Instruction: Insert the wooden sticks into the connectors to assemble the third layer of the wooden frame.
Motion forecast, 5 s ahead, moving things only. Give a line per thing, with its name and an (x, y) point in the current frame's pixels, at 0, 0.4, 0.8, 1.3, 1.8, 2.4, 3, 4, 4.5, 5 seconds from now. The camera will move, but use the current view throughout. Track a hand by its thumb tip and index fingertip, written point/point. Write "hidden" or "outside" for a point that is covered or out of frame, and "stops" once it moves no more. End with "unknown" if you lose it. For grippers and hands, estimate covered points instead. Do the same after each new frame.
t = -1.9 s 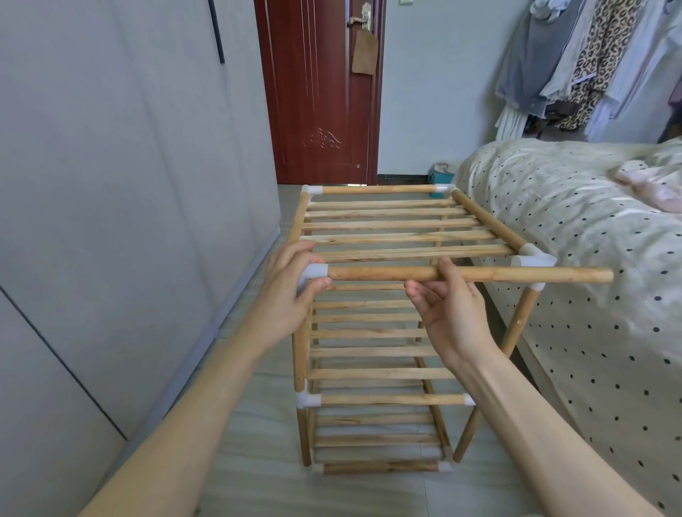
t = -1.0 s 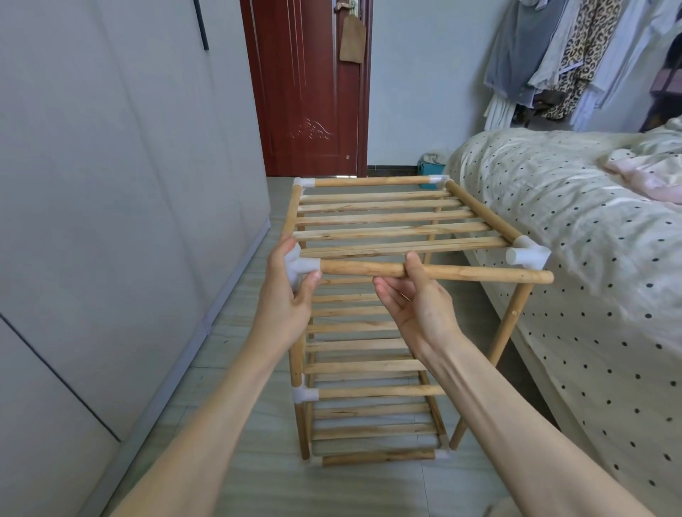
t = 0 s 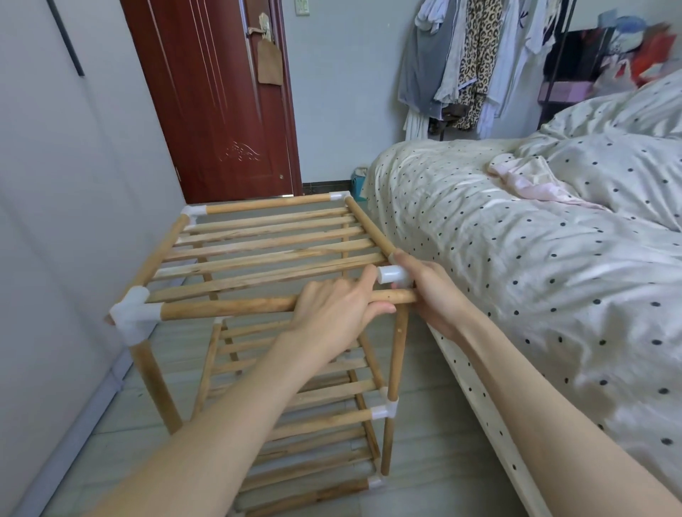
wooden slatted rack frame: (288, 346) (284, 348) (276, 354) (267, 359) (254, 356) (246, 360) (264, 355) (274, 358) (279, 346) (261, 351)
round wooden stick: (293, 303) (290, 300) (297, 305) (294, 306) (284, 306) (252, 303) (249, 301) (245, 301) stops
left hand: (397, 297)/(376, 268) (396, 290)/(386, 265) (309, 305)/(308, 289) (152, 322)/(122, 283) (132, 323)/(122, 291) (157, 312)/(159, 274) (351, 304)/(348, 261) (355, 296)/(348, 282) (352, 292)/(328, 293) (349, 281)/(359, 262)
right hand: (391, 250)/(375, 275) (392, 253)/(379, 269) (425, 253)/(411, 268) (247, 310)/(264, 292) (236, 314)/(259, 314) (202, 307)/(223, 304) (395, 261)/(384, 268) (391, 266)/(380, 260) (401, 222)/(371, 233) (386, 249)/(369, 249)

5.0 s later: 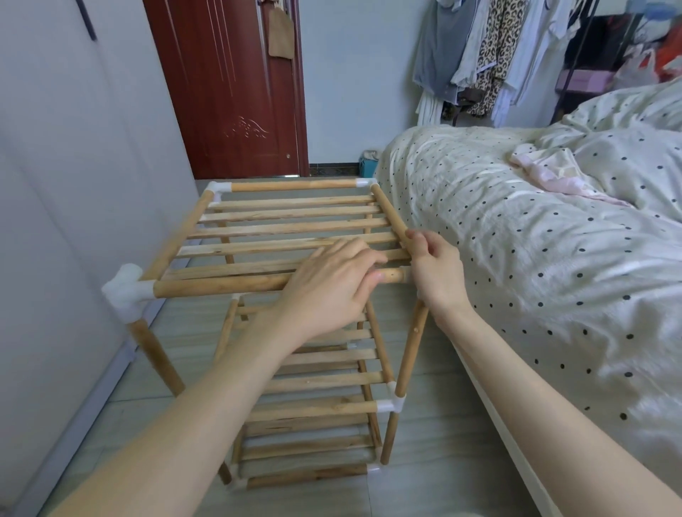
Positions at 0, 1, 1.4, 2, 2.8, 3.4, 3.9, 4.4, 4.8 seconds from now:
wooden slatted rack frame: (293, 330) (256, 318) (259, 320) (257, 324) (264, 325) (252, 336) (248, 333) stops
round wooden stick: (282, 281) (313, 284) (332, 287) (377, 259) (389, 232) (358, 219) stops
left hand: (386, 266)/(393, 248) (96, 243)/(146, 241) (149, 255)/(164, 257) (233, 284)/(259, 291) (367, 302)/(348, 291) (345, 303)/(346, 289) (327, 276)/(339, 256) (355, 288)/(339, 266) (362, 284)/(341, 274)
right hand: (418, 236)/(399, 235) (177, 293)/(199, 289) (197, 305)/(213, 307) (307, 236)/(318, 285) (373, 230)/(364, 242) (382, 257)/(379, 241) (390, 254)/(384, 239) (383, 255)/(394, 234) (378, 254)/(387, 236)

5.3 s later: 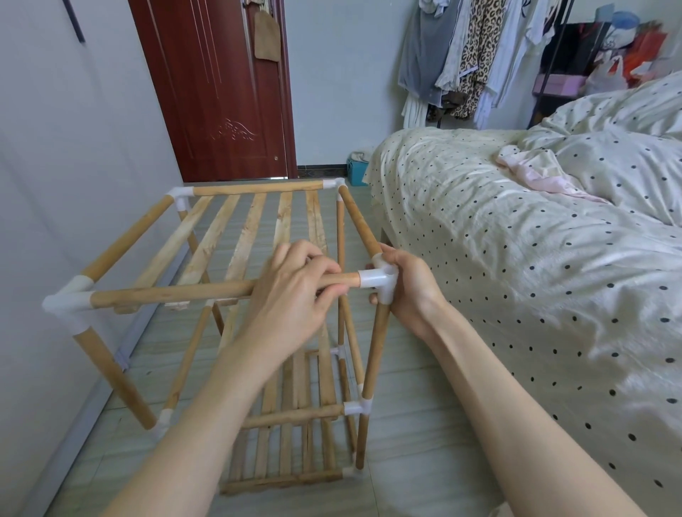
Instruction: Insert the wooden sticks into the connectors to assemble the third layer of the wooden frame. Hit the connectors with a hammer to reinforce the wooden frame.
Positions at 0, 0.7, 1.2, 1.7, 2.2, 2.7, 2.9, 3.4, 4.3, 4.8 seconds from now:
wooden slatted rack frame: (261, 330) (259, 327) (260, 326) (261, 325) (264, 317) (274, 329) (271, 325) (275, 288) (251, 313) (251, 313)
round wooden stick: (359, 221) (359, 221) (359, 221) (359, 221) (359, 221) (351, 208) (348, 203) (339, 181) hidden hidden
left hand: (346, 285)/(337, 266) (304, 284)/(283, 291) (311, 284)/(289, 284) (302, 279)/(294, 285) (310, 271)/(302, 274) (139, 291)/(121, 264) (142, 288)/(124, 267) (170, 226)/(154, 213) outside outside
right hand: (381, 255)/(363, 251) (367, 233)/(358, 231) (373, 224)/(355, 234) (375, 213)/(354, 227) (389, 230)/(364, 236) (383, 233)/(369, 241) (383, 230)/(368, 234) (361, 196)/(354, 205) outside/(179, 499) outside

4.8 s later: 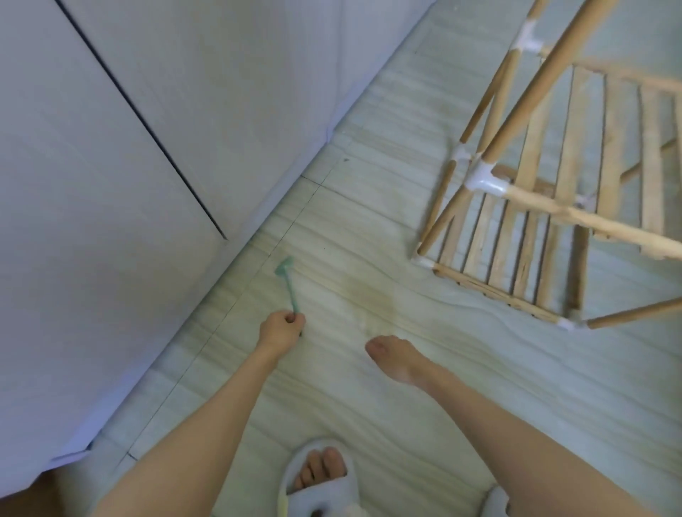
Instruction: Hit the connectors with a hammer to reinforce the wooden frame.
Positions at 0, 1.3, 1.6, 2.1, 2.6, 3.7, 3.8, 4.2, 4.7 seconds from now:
wooden slatted rack frame: (570, 160) (654, 127) (654, 130) (656, 123) (646, 130) (648, 125) (646, 121) stops
left hand: (302, 315)/(304, 330) outside outside outside outside outside outside outside outside

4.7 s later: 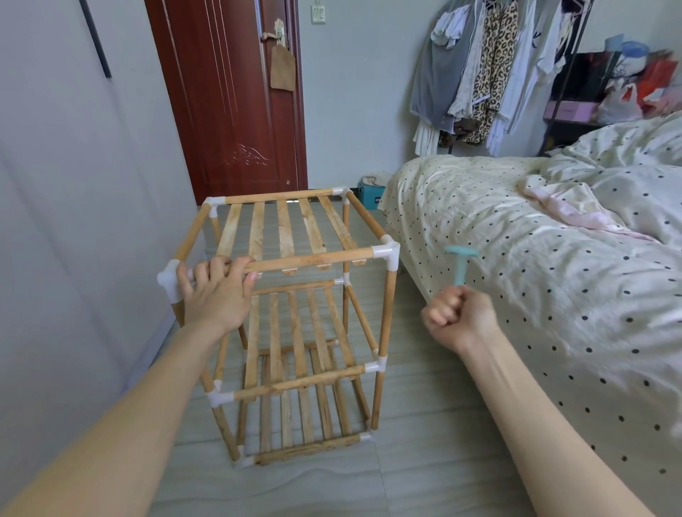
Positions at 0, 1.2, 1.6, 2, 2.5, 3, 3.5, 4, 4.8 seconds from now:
wooden slatted rack frame: (286, 325) (284, 333) (263, 333) (267, 341) (267, 339) (277, 334) (289, 351) (287, 347) (291, 353)
round wooden stick: (367, 215) (328, 201) (265, 198) (259, 199) (259, 199) (319, 205) (362, 230) (357, 231) (355, 230)
small teal hammer: (460, 272) (385, 266) (461, 273) (529, 244) (442, 273) (425, 275) (381, 291) (411, 209) (429, 226)
left hand: (248, 268)/(251, 260) (230, 298)/(246, 283) (308, 287)/(308, 285) (310, 280)/(312, 277) (308, 278)/(309, 275) (234, 275)/(241, 300) (171, 289)/(181, 273) (168, 297)/(178, 295) (167, 304)/(154, 293)
right hand: (451, 290)/(460, 295) (389, 297)/(377, 313) (449, 306)/(435, 319) (504, 275)/(489, 281) (441, 309)/(434, 327) (437, 304)/(425, 321) (396, 323)/(385, 337) (417, 233)/(412, 244) (428, 252)/(419, 260)

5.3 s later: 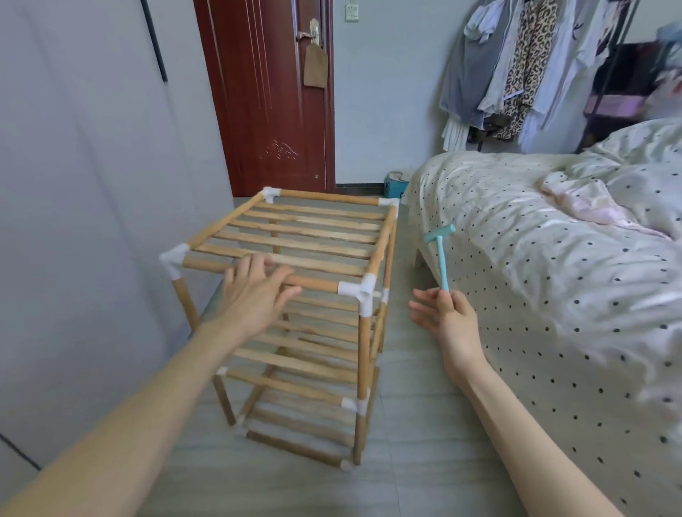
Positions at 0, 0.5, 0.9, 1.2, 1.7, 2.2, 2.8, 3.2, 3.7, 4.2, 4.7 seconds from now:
wooden slatted rack frame: (298, 325) (297, 327) (271, 330) (276, 348) (262, 364) (265, 353) (265, 354) (267, 350) (271, 351) (269, 352) (265, 351)
round wooden stick: (330, 197) (245, 206) (198, 220) (200, 227) (140, 277) stops
small teal hammer: (442, 263) (460, 278) (420, 265) (402, 252) (383, 251) (455, 260) (443, 262) (373, 252) (387, 236) (471, 248) (385, 244)
left hand: (295, 282)/(293, 274) (352, 273)/(359, 267) (328, 273)/(311, 253) (355, 281)/(337, 267) (331, 263)/(318, 268) (314, 260)/(305, 240) (313, 261)/(307, 241) (309, 260)/(305, 240) (312, 261)/(307, 241) (310, 262)/(306, 240) (306, 262)/(302, 241)
right hand: (441, 291)/(427, 296) (455, 305)/(438, 305) (420, 289)/(406, 294) (396, 270)/(384, 275) (382, 263)/(367, 271) (423, 260)/(410, 260) (408, 267)/(405, 265) (380, 274)/(373, 272) (389, 262)/(381, 260) (432, 247)/(426, 248) (387, 266)/(378, 272)

